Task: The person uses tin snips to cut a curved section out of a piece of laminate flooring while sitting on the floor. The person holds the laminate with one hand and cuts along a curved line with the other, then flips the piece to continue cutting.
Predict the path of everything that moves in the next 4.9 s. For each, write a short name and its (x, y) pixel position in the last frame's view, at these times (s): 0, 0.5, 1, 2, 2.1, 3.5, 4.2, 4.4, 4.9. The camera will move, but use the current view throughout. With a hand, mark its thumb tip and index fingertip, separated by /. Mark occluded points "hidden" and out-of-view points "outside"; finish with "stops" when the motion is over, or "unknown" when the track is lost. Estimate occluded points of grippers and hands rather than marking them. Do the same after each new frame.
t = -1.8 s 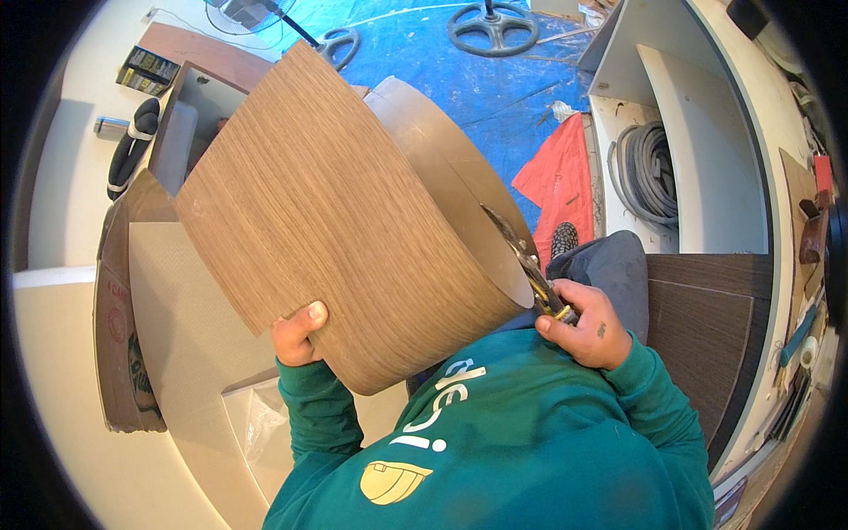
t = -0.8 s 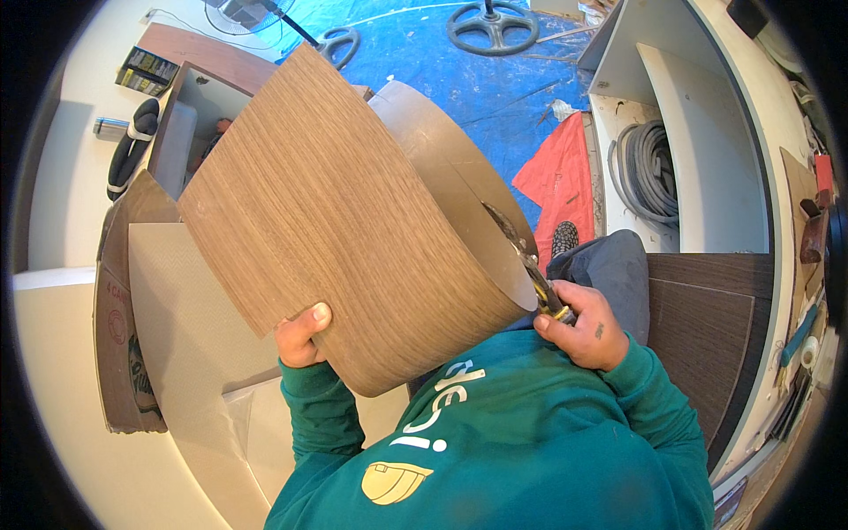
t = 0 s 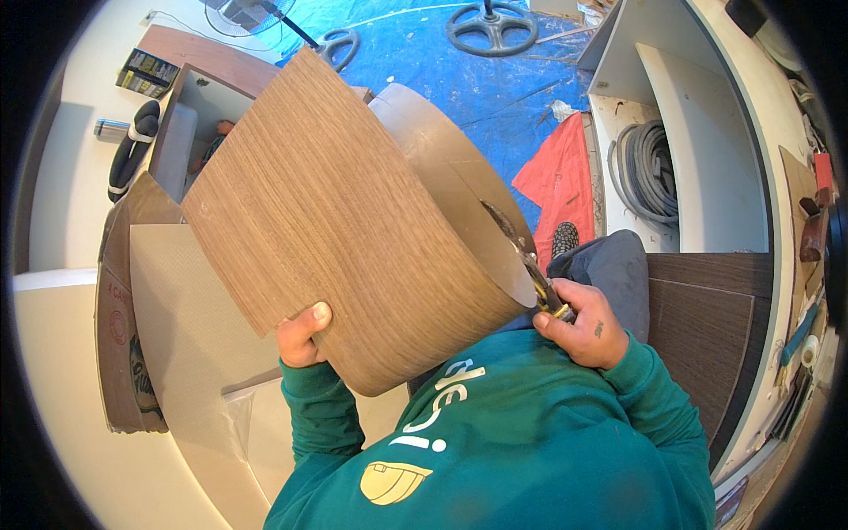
wood-grain laminate sheet: (367, 228) (394, 224) (445, 223) (455, 233) (456, 232) (455, 225) stops
yellow-handled tin snips: (531, 265) (538, 256) (558, 261) (564, 280) (564, 279) (564, 273) stops
left hand: (320, 304)/(316, 267) (340, 285)/(349, 253) (412, 255)/(427, 243) (428, 258)/(446, 254) (427, 258)/(445, 253) (428, 252)/(444, 246) stops
right hand: (535, 322)/(540, 303) (543, 304)/(546, 292) (557, 282)/(561, 291) stops

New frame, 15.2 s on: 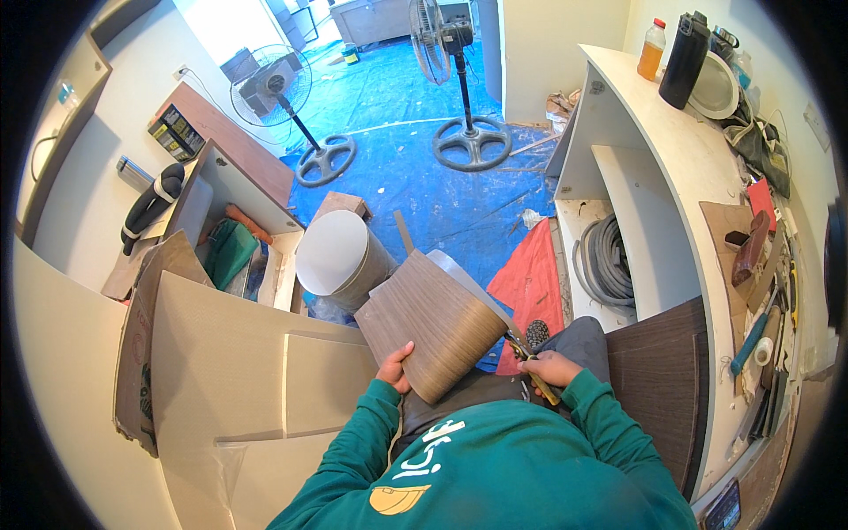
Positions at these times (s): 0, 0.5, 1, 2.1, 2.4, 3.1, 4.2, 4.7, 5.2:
wood-grain laminate sheet: (432, 321) (431, 320) (432, 320) (433, 320) (432, 320) (431, 319) (417, 335) (404, 331) (403, 331)
yellow-handled tin snips: (526, 355) (527, 355) (526, 355) (527, 355) (527, 356) (527, 357) (511, 357) stops
left hand: (408, 343)/(423, 341) (409, 344)/(424, 341) (409, 343)/(423, 341) (409, 344)/(424, 341) (409, 344)/(423, 341) (406, 343)/(419, 338) (378, 361)/(401, 356) (370, 365)/(375, 359) (366, 364)/(322, 379)

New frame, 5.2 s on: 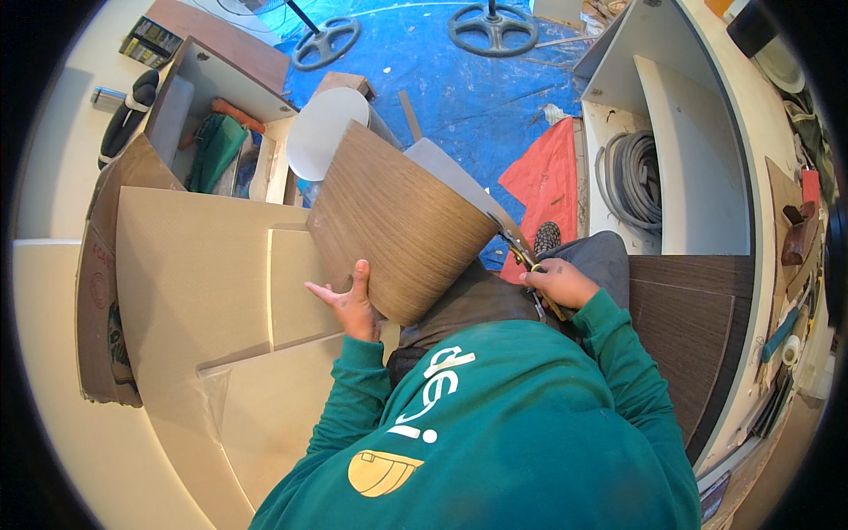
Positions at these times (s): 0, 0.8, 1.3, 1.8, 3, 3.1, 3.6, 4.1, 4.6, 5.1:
wood-grain laminate sheet: (407, 221) (427, 227) (435, 230) (430, 234) (429, 240) (431, 240) (430, 242) (425, 241) (430, 238) (435, 232)
left hand: (362, 262)/(312, 279) (406, 198)/(402, 171) (421, 186)/(424, 184) (412, 206)/(414, 204) (399, 231)/(381, 231) (399, 231)/(382, 230) (413, 227)/(405, 231) (414, 216)/(410, 199) (408, 213)/(406, 220) (395, 218)/(396, 229)

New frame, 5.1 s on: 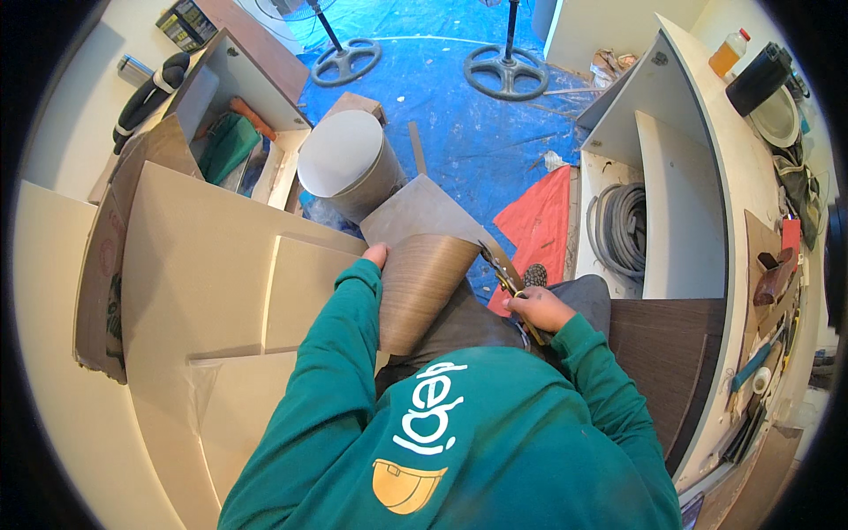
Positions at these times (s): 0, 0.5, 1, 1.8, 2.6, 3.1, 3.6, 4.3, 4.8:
wood-grain laminate sheet: (427, 262) (419, 264) (424, 257) (427, 252) (421, 242) (426, 258) stops
yellow-handled tin snips: (507, 285) (503, 283) (511, 284) (529, 283) (537, 291) stops
left hand: (390, 245)/(390, 256) (378, 253)/(372, 254) (375, 216)/(361, 224) (342, 193)/(348, 183) (323, 185)/(328, 170) (360, 239)/(366, 207) (358, 216)/(360, 197) (359, 212)/(359, 197) (363, 211)/(363, 194)
right hand: (504, 303)/(514, 312) (499, 303)/(508, 312) (508, 307)/(514, 315) (531, 320)/(529, 308) (534, 331)/(531, 308) (532, 333)/(528, 312) (528, 334)/(525, 320) (527, 334)/(531, 329) (529, 328)/(530, 319)

